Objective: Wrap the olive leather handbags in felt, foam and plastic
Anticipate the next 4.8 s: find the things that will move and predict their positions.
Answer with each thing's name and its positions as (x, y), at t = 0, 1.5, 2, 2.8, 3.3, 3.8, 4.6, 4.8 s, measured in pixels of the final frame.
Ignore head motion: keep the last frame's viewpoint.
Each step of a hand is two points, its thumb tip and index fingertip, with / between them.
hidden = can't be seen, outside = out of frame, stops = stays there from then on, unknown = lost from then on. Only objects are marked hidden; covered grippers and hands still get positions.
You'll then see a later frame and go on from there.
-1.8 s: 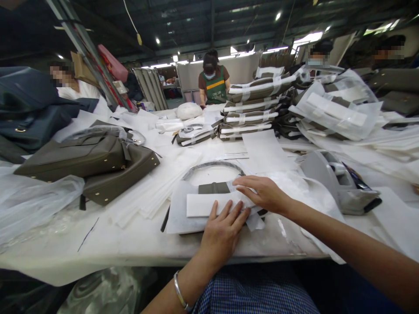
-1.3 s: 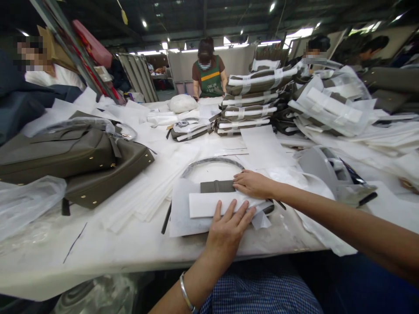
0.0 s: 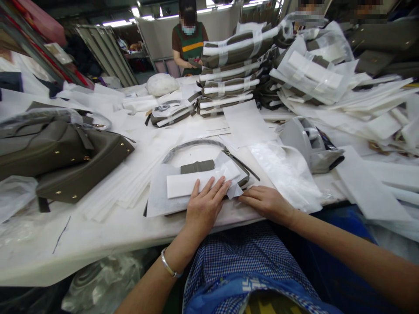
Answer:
clear plastic strip: (234, 183) (250, 220) (233, 184) (231, 181) (233, 177) stops
piece of clear tape: hidden hidden hidden hidden (322, 136) (326, 136) (341, 174) (318, 177)
left hand: (223, 199)/(231, 182) (225, 201)/(234, 189) (226, 201)/(231, 195) (218, 198)/(231, 183) stops
right hand: (246, 201)/(239, 199) (261, 226)/(244, 230) (237, 174)/(230, 176) (226, 172)/(227, 171) (321, 134)/(321, 141) (338, 123)/(331, 133) (344, 170)/(342, 171) (334, 184)/(320, 182)

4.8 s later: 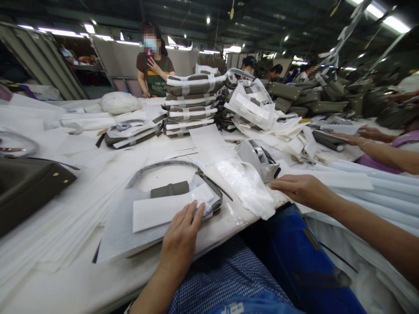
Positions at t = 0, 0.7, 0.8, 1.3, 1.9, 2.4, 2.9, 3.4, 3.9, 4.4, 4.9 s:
olive leather handbag with white felt and foam: (166, 209) (170, 206) (171, 206) (169, 207) (170, 206) (171, 206) (172, 206) (171, 207) (171, 203) (175, 201) (169, 192)
clear plastic strip: (204, 197) (205, 202) (205, 202) (206, 199) (203, 198) (203, 197) (203, 197) (203, 198) (199, 192) (204, 190) (191, 175)
piece of clear tape: (268, 187) (198, 199) (198, 199) (198, 199) (197, 196) hidden hidden hidden hidden hidden hidden
left hand: (194, 222)/(204, 204) (198, 220)/(203, 205) (199, 220)/(203, 206) (200, 220)/(203, 208) (201, 220)/(204, 209) (201, 220)/(204, 209) (198, 219)/(204, 208) (198, 221)/(204, 208) (158, 234)/(171, 208) (155, 238)/(165, 215) (147, 232)/(151, 212)
right hand: (278, 191)/(270, 191) (202, 198)/(202, 201) (202, 198)/(202, 199) (199, 199)/(195, 197) (192, 192)/(191, 183) (188, 191)/(181, 178) (188, 187)/(183, 184) (186, 185)/(184, 186) (201, 209)/(189, 196) (199, 227)/(200, 224) (201, 215)/(196, 209)

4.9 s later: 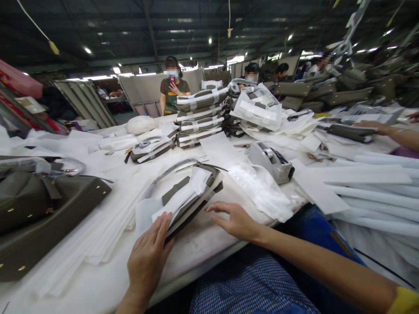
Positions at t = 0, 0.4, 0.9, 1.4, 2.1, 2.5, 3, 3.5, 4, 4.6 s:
olive leather handbag with white felt and foam: (183, 197) (181, 195) (181, 190) (180, 188) (200, 206) (203, 215) stops
clear plastic strip: (202, 181) (197, 175) (195, 171) (193, 169) (223, 194) hidden hidden hidden (231, 202) hidden
clear plastic strip: (241, 181) (243, 185) (227, 220) (204, 247) (206, 254) (178, 194) (175, 196) (184, 220) (194, 229) (199, 233)
left hand: (167, 234)/(169, 215) (166, 229)/(164, 210) (165, 227)/(160, 208) (167, 224)/(160, 206) (193, 231)/(200, 217) (196, 241)/(204, 227) (202, 243)/(209, 229) (197, 243)/(201, 226) (194, 244)/(192, 229) (194, 246)/(198, 228)
right hand: (213, 217)/(208, 212) (246, 186)/(245, 186) (229, 210)/(225, 208) (185, 241)/(177, 216) (189, 182)/(191, 185) (172, 195)/(185, 194) (169, 188)/(174, 189) (184, 216)/(180, 219) (202, 232)/(190, 238) (192, 204)/(189, 200)

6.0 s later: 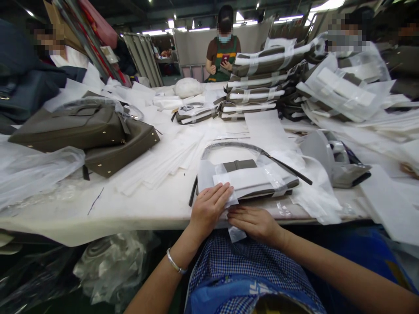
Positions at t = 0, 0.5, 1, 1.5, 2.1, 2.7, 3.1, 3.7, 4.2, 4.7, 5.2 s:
clear plastic strip: (232, 218) (234, 222) (234, 224) (235, 222) (234, 224) (235, 230) (232, 198) (225, 185) stops
piece of clear tape: hidden hidden hidden hidden hidden hidden hidden hidden hidden (341, 152) (359, 163)
right hand: (239, 225)/(228, 223) (242, 241)/(233, 235) (240, 202)/(231, 202) (241, 208)/(230, 205) (251, 228)/(235, 224) (241, 235)/(230, 235) (240, 199)/(231, 200) (226, 182)/(229, 182) (250, 166)/(248, 165) (344, 147)/(345, 155) unknown

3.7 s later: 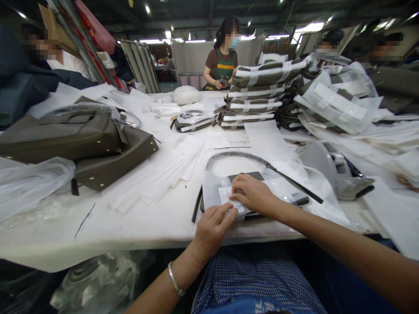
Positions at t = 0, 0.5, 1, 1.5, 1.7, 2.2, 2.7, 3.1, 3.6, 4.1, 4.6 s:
clear plastic strip: hidden hidden (288, 192) (288, 194) (288, 194) (290, 195) (286, 194) (285, 203) (282, 199) (281, 197) (277, 189)
piece of clear tape: hidden hidden (345, 165) (365, 177) (375, 184) (367, 208) (296, 214) (236, 205) (234, 203) (234, 202) (230, 198)
right hand: (232, 196)/(235, 196) (258, 180)/(256, 178) (348, 160)/(350, 168) unknown

